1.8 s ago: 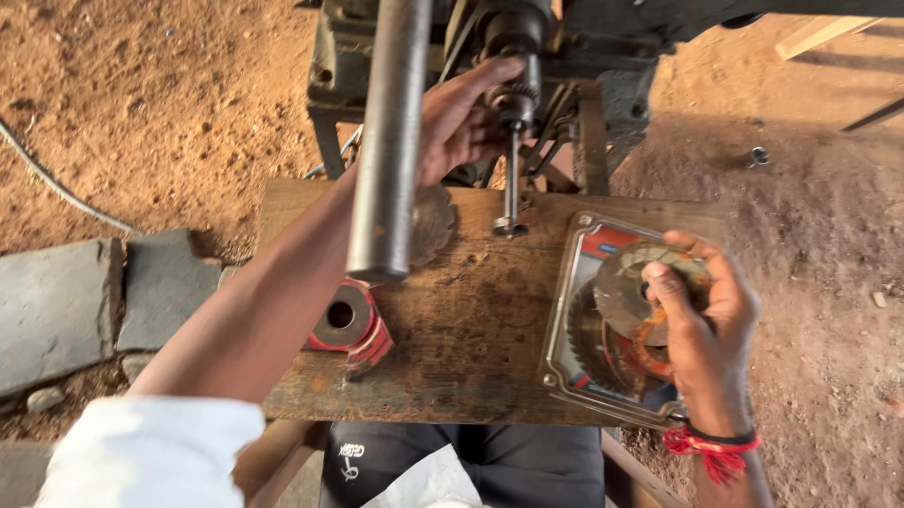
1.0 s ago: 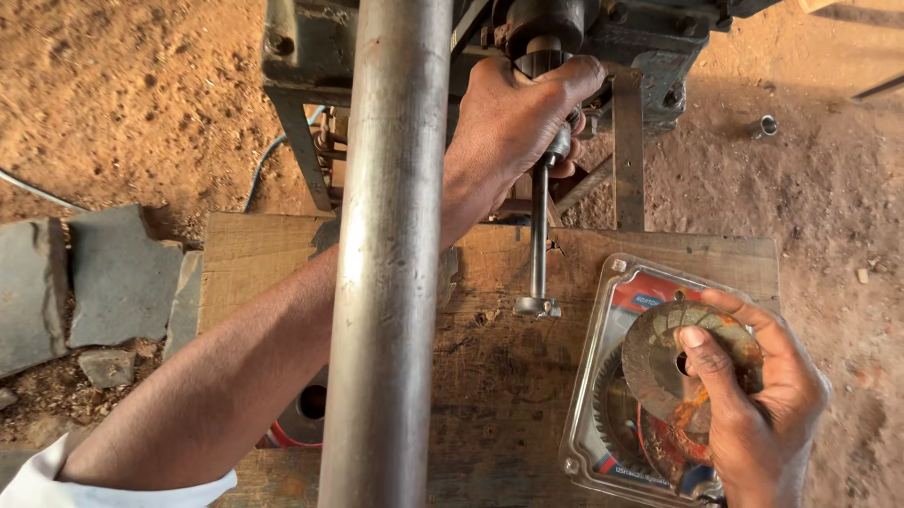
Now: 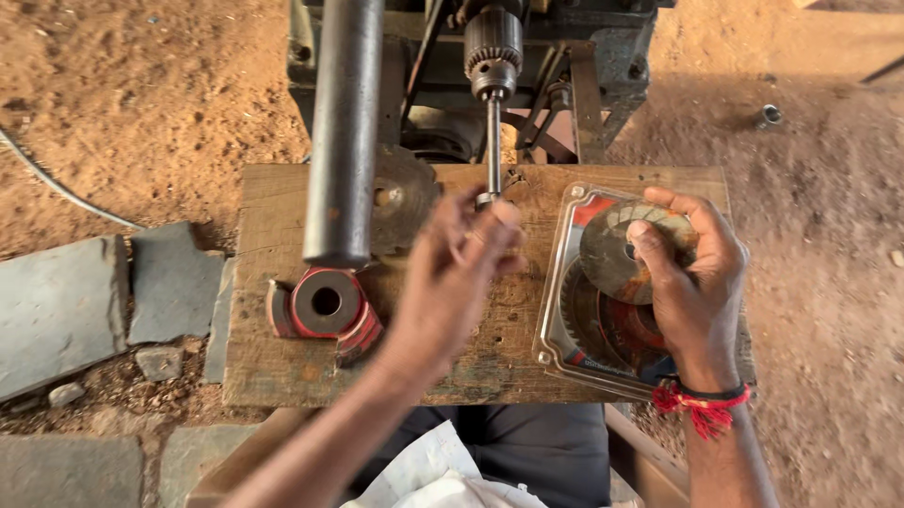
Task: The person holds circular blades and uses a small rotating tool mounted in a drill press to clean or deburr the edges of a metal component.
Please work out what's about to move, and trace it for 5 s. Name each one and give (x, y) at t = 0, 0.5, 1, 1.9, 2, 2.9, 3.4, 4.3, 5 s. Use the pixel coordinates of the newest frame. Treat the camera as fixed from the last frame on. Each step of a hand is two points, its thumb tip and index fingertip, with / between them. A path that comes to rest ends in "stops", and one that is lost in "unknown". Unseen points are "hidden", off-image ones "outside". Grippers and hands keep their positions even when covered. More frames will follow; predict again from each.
rusty thin circular blade: (636, 251) (646, 253) (645, 252) (656, 227) (652, 225) (636, 233) (598, 250) (613, 234) (590, 221)
drill chuck with cutter bit: (493, 82) (514, 78) (509, 75) (505, 77) (504, 76) (505, 83) (510, 78) (511, 73) (509, 80)
left hand: (501, 205)/(488, 182) (519, 203)/(520, 203) (516, 210)/(519, 201) (467, 212)/(479, 168) (471, 204)/(487, 173) (507, 198)/(489, 195) (514, 7)/(521, 28) (540, 22)/(531, 24) (530, 14)/(531, 23)
right hand: (638, 228)/(649, 196) (648, 229)/(663, 199) (647, 227)/(663, 197) (637, 263)/(673, 162) (621, 281)/(676, 158) (635, 201)/(640, 161) (596, 222)/(595, 185) (615, 201)/(612, 168) (582, 190)/(590, 151)

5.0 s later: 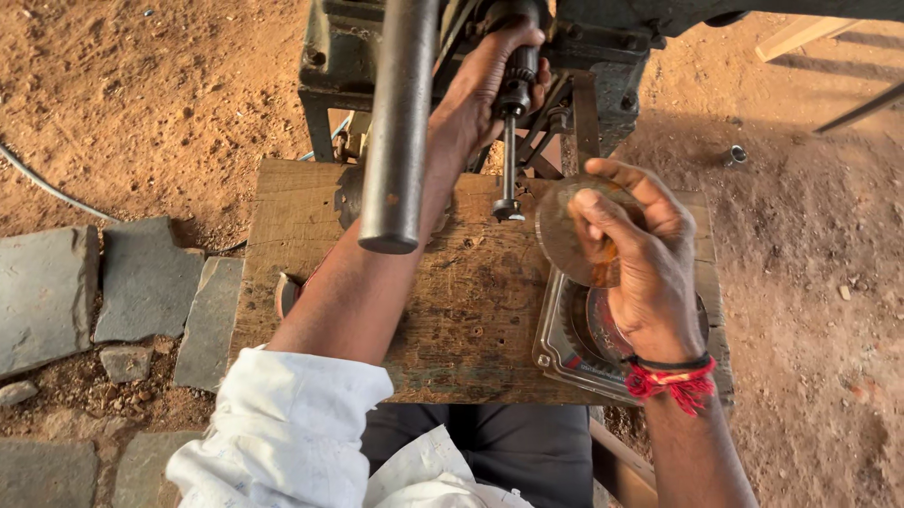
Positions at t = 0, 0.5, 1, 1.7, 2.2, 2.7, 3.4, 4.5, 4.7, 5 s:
rusty thin circular blade: (592, 230) (601, 209) (599, 212) (552, 234) (543, 235) (549, 227) (551, 228) (551, 203) (554, 215) (557, 208)
drill chuck with cutter bit: (514, 100) (507, 93) (505, 89) (510, 93) (502, 91) (508, 82) (511, 104) (508, 73) (511, 81) (514, 82)
left hand: (538, 42)/(536, 51) (515, 52)/(472, 38) (472, 168)/(472, 159) (513, 207)/(508, 203) (514, 204)/(503, 204) (517, 206)/(509, 210) (520, 207)/(512, 211) (519, 192)/(504, 204) (523, 176)/(517, 181) (523, 187)/(517, 193)
right hand: (586, 202)/(593, 166) (617, 190)/(616, 173) (609, 177)/(569, 162) (554, 205)/(560, 180) (548, 200)/(562, 178) (556, 196)/(565, 179) (556, 197)/(565, 178) (557, 168)/(568, 151) stops

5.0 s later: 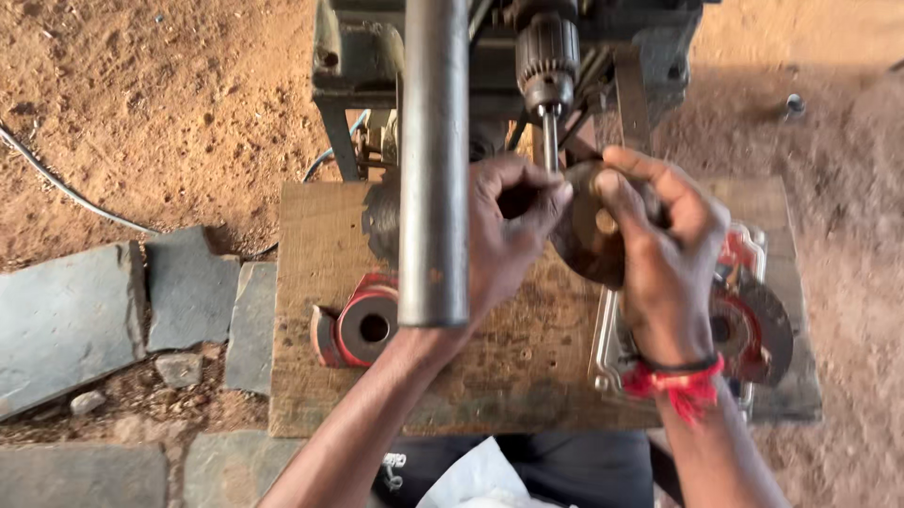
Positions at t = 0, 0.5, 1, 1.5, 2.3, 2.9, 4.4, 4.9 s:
rusty thin circular blade: (603, 223) (600, 242) (590, 258) (594, 261) (640, 251) (601, 245) (605, 244) (600, 229)
drill chuck with cutter bit: (548, 93) (548, 106) (541, 111) (540, 101) (537, 109) (543, 106) stops
left hand: (566, 209)/(559, 216) (556, 217)/(551, 223) (555, 215)/(546, 220) (559, 208)/(547, 213) (546, 258)/(541, 218) (531, 251)/(535, 230) (542, 246)/(536, 222) (539, 245)/(532, 222)
right hand: (606, 186)/(613, 163) (606, 208)/(617, 178) (596, 218)/(608, 187) (597, 219)/(612, 194) (631, 213)/(645, 177) (595, 211)/(609, 179) (609, 213)/(622, 185) (591, 192)/(605, 162)

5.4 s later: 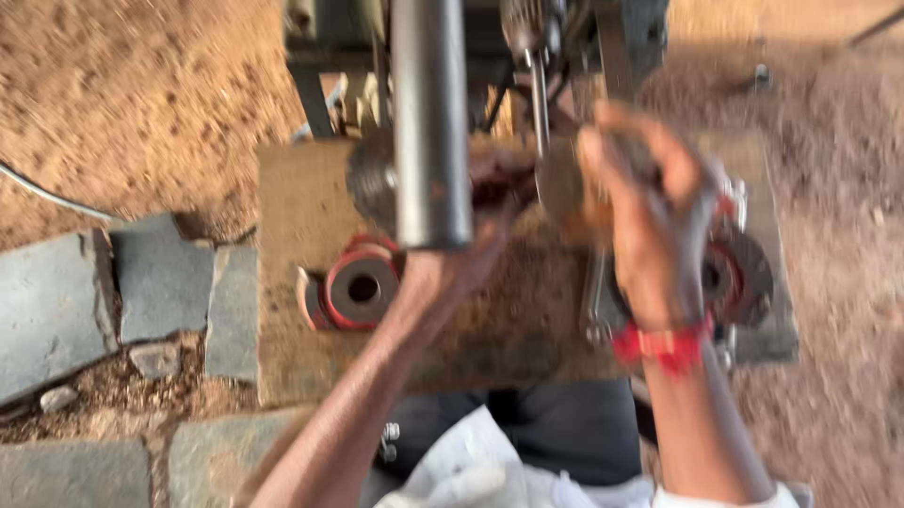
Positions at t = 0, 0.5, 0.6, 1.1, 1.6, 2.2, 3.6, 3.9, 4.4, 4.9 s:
rusty thin circular blade: (593, 188) (597, 197) (610, 148) (610, 183) (607, 208) (606, 192) (623, 201) (591, 162) (598, 166) (609, 203)
drill chuck with cutter bit: (533, 40) (531, 33) (553, 71) (548, 23) (541, 33) (538, 24) (529, 40) (530, 32) (535, 30) (544, 51)
left hand: (532, 185)/(529, 165) (526, 163)/(532, 140) (530, 169)/(527, 140) (536, 168)/(531, 147) (532, 179)/(527, 150) (536, 171)/(534, 146) (532, 190)/(514, 177) stops
right hand: (596, 153)/(607, 126) (583, 139)/(598, 105) (611, 111)/(621, 90) (608, 151)/(627, 116) (598, 153)/(613, 125) (600, 138)/(618, 111) (616, 158)/(631, 124) (588, 116)/(600, 90) (600, 126)/(611, 102) (609, 155)/(622, 126)

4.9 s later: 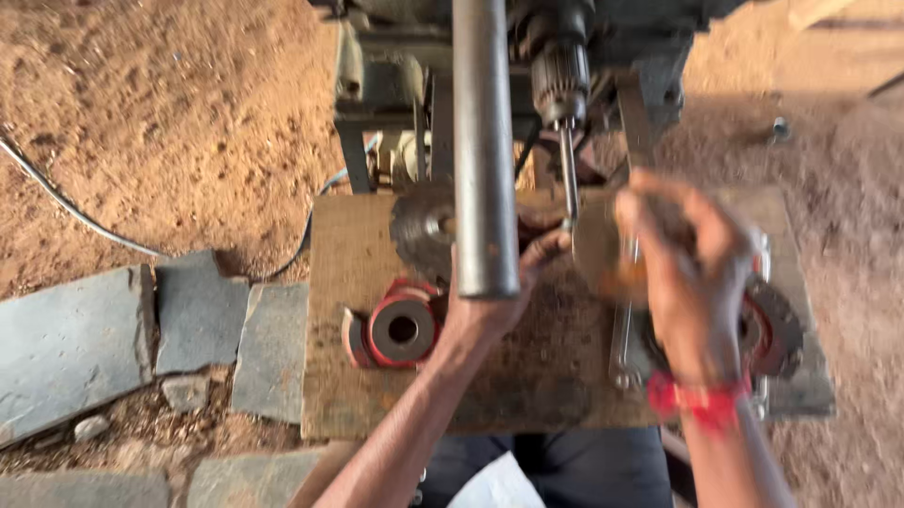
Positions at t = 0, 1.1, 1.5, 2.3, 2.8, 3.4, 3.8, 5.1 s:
rusty thin circular blade: (629, 244) (630, 255) (613, 201) (626, 219) (620, 243) (619, 237) (618, 211) (624, 215)
left hand: (557, 234)/(538, 218) (570, 242)/(547, 227) (558, 248)/(546, 232) (565, 242)/(541, 227) (567, 227)/(549, 211) (558, 228)/(554, 213) (557, 246)/(561, 229) (564, 240)/(557, 229)
right hand: (627, 201)/(637, 175) (628, 203)/(640, 177) (604, 161)/(612, 139) (632, 183)/(636, 159) (613, 188)/(628, 169) (620, 183)/(632, 159) (624, 170)/(634, 148) (628, 163)/(634, 149)

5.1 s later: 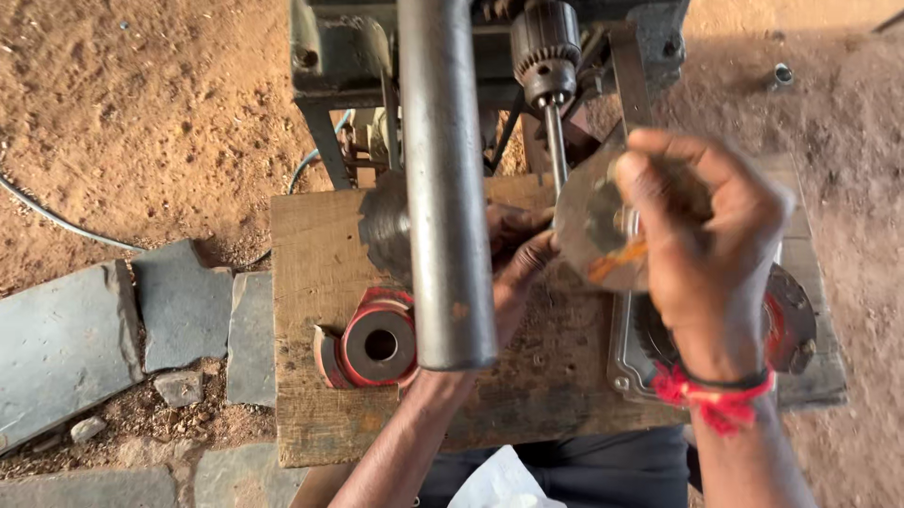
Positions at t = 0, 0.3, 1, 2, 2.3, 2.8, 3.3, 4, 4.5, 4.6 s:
rusty thin circular blade: (626, 219) (643, 225) (702, 222) (618, 250) (632, 259) (609, 195) (713, 292) (649, 250) (621, 228) (628, 241)
drill chuck with cutter bit: (549, 83) (546, 91) (544, 95) (542, 96) (552, 87) (537, 100) (535, 85) stops
left hand: (556, 248)/(549, 232) (553, 248)/(548, 232) (554, 255)/(545, 236) (549, 258)/(539, 237) (557, 255)/(542, 233) (546, 254)/(536, 235) (569, 87)/(510, 91) (587, 55)/(565, 84) (577, 53)/(559, 63) (573, 53)/(544, 58)
right hand: (630, 158)/(638, 139) (635, 172)/(652, 142) (689, 181)/(712, 137) (614, 205)/(633, 165) (628, 208)/(647, 166) (611, 146)/(625, 116) (724, 258)/(740, 228) (632, 219)/(649, 174) (620, 200)/(621, 170) (627, 209)/(629, 169)

